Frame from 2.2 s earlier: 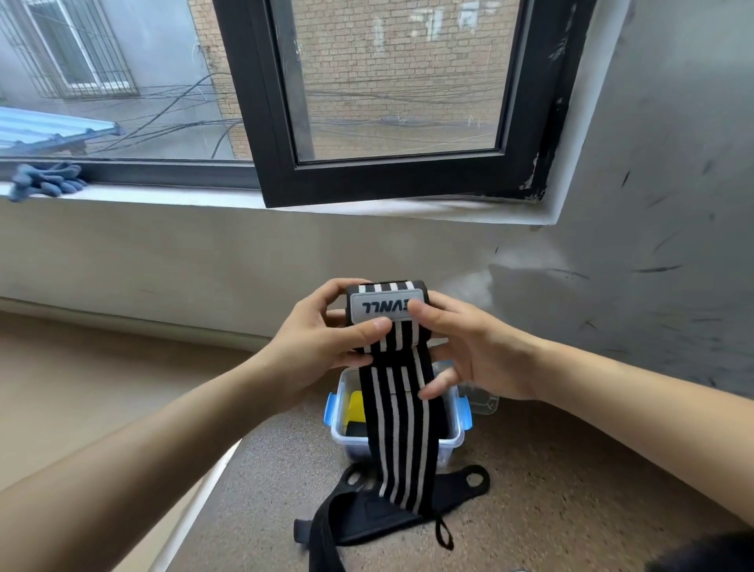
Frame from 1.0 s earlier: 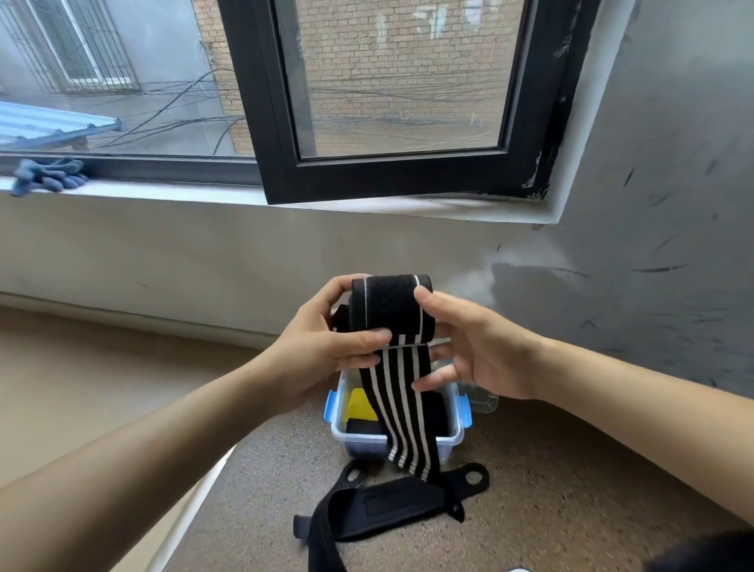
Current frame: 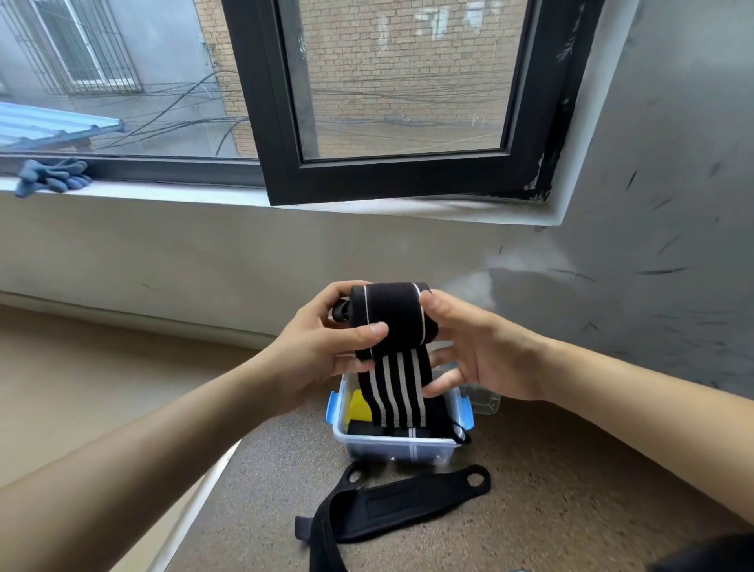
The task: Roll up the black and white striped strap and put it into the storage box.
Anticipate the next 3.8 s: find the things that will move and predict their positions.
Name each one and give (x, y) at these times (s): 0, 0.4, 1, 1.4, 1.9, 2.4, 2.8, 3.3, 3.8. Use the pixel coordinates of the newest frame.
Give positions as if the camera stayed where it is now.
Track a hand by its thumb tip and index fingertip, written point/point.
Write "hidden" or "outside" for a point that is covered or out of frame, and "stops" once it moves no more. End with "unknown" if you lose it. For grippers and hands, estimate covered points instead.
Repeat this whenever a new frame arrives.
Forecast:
black and white striped strap: (392, 336) (400, 339) (390, 325) (392, 340) (384, 359) (401, 392) (423, 394) (427, 397) (432, 392)
left hand: (382, 334)/(382, 295) (390, 336)/(392, 309) (381, 342)/(375, 301) (393, 349)/(378, 313) (382, 365)/(375, 353) (404, 402)/(388, 389) (425, 407)/(409, 382) (434, 403)/(414, 382) (444, 420)/(448, 400)
right hand: (419, 301)/(389, 308) (414, 335)/(404, 298) (417, 310)/(389, 321) (408, 343)/(393, 318) (399, 355)/(396, 354) (399, 389)/(403, 382) (422, 392)/(424, 385) (445, 422)/(448, 385) (451, 430)/(450, 384)

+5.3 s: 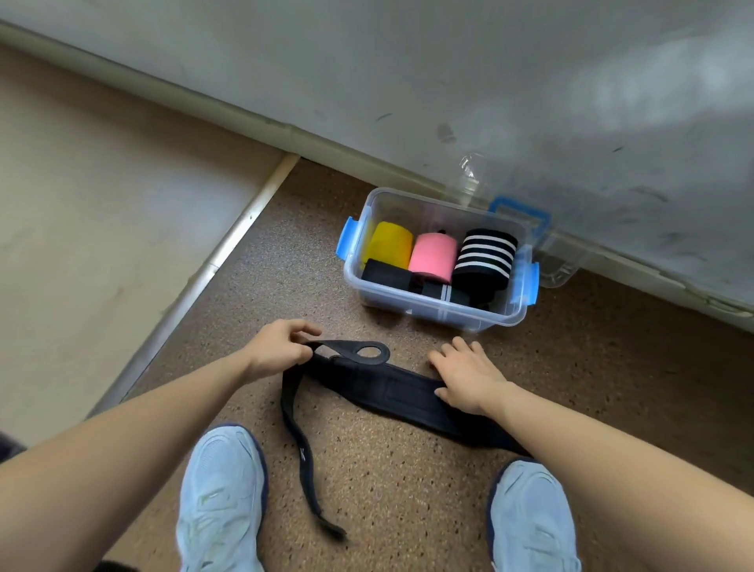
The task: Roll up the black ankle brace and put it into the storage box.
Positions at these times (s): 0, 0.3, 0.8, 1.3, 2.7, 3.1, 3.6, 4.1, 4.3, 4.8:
black ankle brace: (293, 425) (285, 415) (256, 407) (278, 316) hidden hidden hidden hidden hidden hidden
black ankle brace: (406, 397) (397, 393) (469, 427) (495, 354) (712, 278) (686, 235) outside outside (689, 334) (718, 222)
left hand: (302, 357)/(321, 340) (310, 351)/(313, 338) (302, 315)/(293, 327) (320, 265)/(301, 279) outside outside (475, 50)/(505, 50) (504, 132)/(551, 129) (524, 139)/(566, 120) outside/(558, 62)
right hand: (434, 389)/(431, 357) (411, 389)/(418, 363) (428, 391)/(431, 386) (417, 272)/(409, 288) (693, 59)/(569, 105) outside outside outside/(732, 117) (680, 183)/(667, 193) outside

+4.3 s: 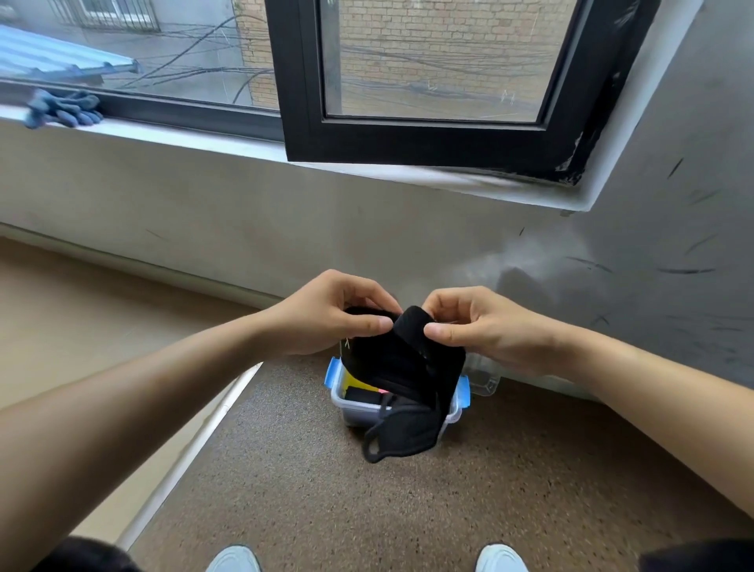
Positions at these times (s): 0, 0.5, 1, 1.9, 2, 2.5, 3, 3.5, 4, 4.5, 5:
black ankle brace: (379, 354) (406, 292) (386, 310) (392, 274) (394, 269) (375, 276) (375, 270) (375, 273) (364, 308) (343, 421) (426, 431)
black ankle brace: (434, 372) (439, 341) (439, 356) (415, 356) (414, 358) (406, 340) (406, 358) (404, 346) (396, 343) (390, 327) (412, 349)
left hand: (386, 325)/(398, 318) (389, 292)/(398, 300) (377, 286)/(387, 274) (397, 295)/(411, 274) (403, 296)/(414, 274) (398, 295)/(404, 274) (394, 281)/(401, 276) (393, 280)/(399, 280) (360, 270)/(360, 252) (396, 321)/(410, 285) (388, 281)/(399, 276)
right hand: (425, 333)/(425, 335) (454, 271)/(434, 264) (432, 284)/(428, 276) (419, 284)/(441, 289) (420, 282)/(441, 290) (416, 287)/(432, 264) (407, 289)/(427, 273) (401, 312)/(416, 267) (416, 358)/(408, 321) (415, 289)/(415, 276) (419, 309)/(425, 293)

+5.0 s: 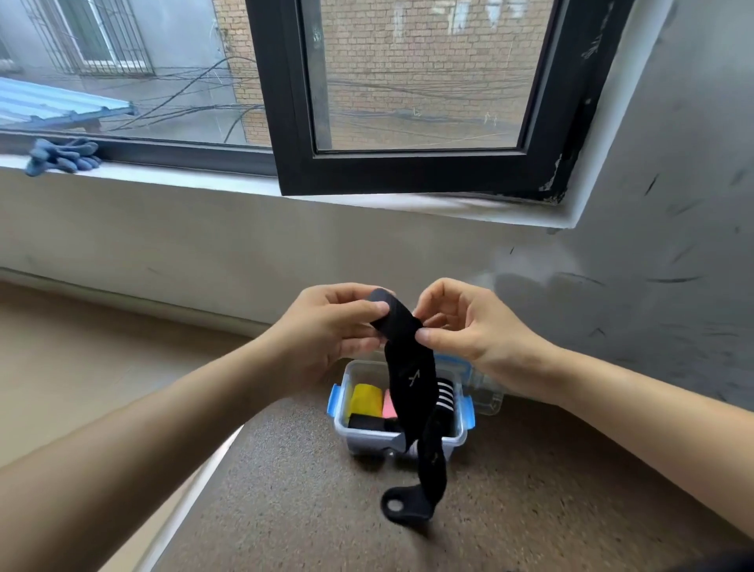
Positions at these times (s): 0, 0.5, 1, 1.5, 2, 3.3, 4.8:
black ankle brace: (430, 460) (399, 397) (390, 415) (398, 400) (387, 400) (407, 379) (411, 368)
black ankle brace: (411, 377) (402, 385) (391, 409) (399, 395) (388, 400) (408, 385) (402, 379)
left hand: (384, 311)/(394, 305) (391, 308)/(378, 293) (393, 307)/(394, 294) (400, 317)/(410, 312) (393, 315)/(402, 297) (407, 324)/(403, 292) (409, 325)/(405, 311)
right hand: (416, 336)/(420, 321) (417, 325)/(407, 309) (411, 323)/(401, 291) (423, 307)/(418, 290) (431, 324)/(412, 296) (422, 317)/(415, 293) (416, 338)/(414, 296)

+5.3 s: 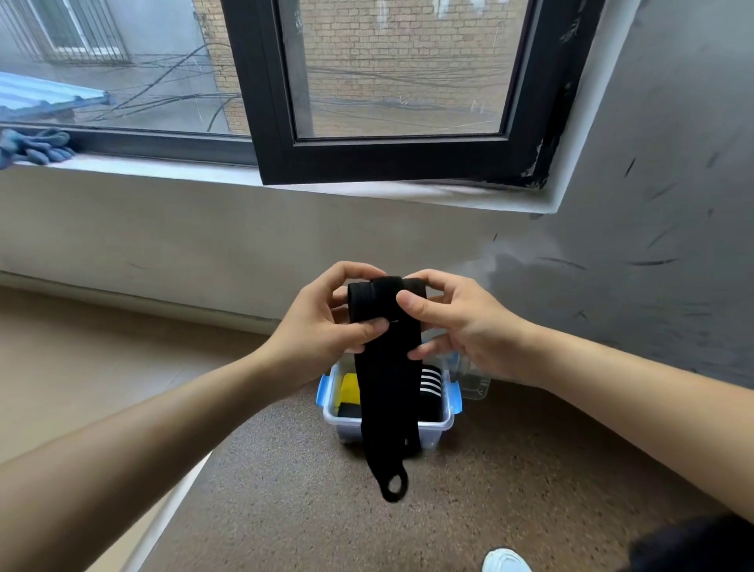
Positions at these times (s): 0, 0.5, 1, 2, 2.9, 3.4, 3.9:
black ankle brace: (386, 318) (391, 309) (384, 305) (381, 308) (391, 305) (385, 305) (392, 302)
left hand: (382, 327)/(383, 284) (394, 293)/(398, 293) (385, 311)/(382, 284) (388, 307)/(383, 291) (398, 319)/(391, 297) (383, 334)/(381, 283) (391, 332)/(390, 296)
right hand: (399, 297)/(392, 296) (400, 318)/(403, 285) (403, 287)/(384, 302) (396, 327)/(385, 291) (404, 316)/(393, 289) (402, 305)/(377, 302) (395, 316)/(393, 289)

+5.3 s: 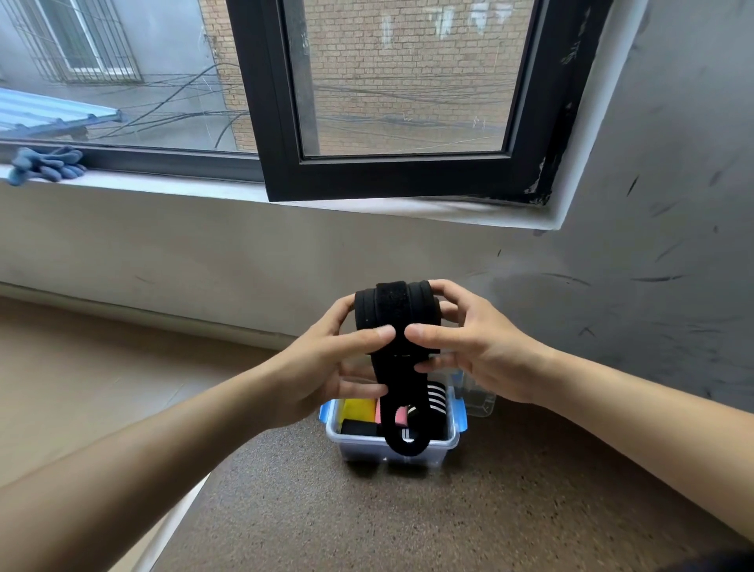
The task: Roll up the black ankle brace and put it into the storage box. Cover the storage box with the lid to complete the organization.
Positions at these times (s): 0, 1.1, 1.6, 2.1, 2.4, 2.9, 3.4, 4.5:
black ankle brace: (397, 316) (402, 325) (397, 353) (382, 394) (366, 393) (367, 399) stops
black ankle brace: (399, 330) (402, 328) (397, 353) (382, 394) (366, 393) (367, 399) stops
clear plastic lid with blue handle: (474, 396) (474, 396) (474, 396) (474, 396) (474, 396) (474, 396) (474, 396) (392, 342)
left hand: (392, 336)/(391, 301) (386, 331)/(389, 293) (407, 362)/(380, 347) (358, 423)/(343, 398) (357, 436)/(344, 421) (357, 442)/(349, 443) (358, 443)/(352, 440) (360, 436)/(355, 434)
right hand: (411, 337)/(404, 300) (412, 337)/(398, 307) (407, 345)/(409, 340) (381, 394)/(389, 381) (367, 393)/(374, 378) (383, 422)/(374, 389) (384, 418)/(370, 389) (448, 356)/(449, 352)

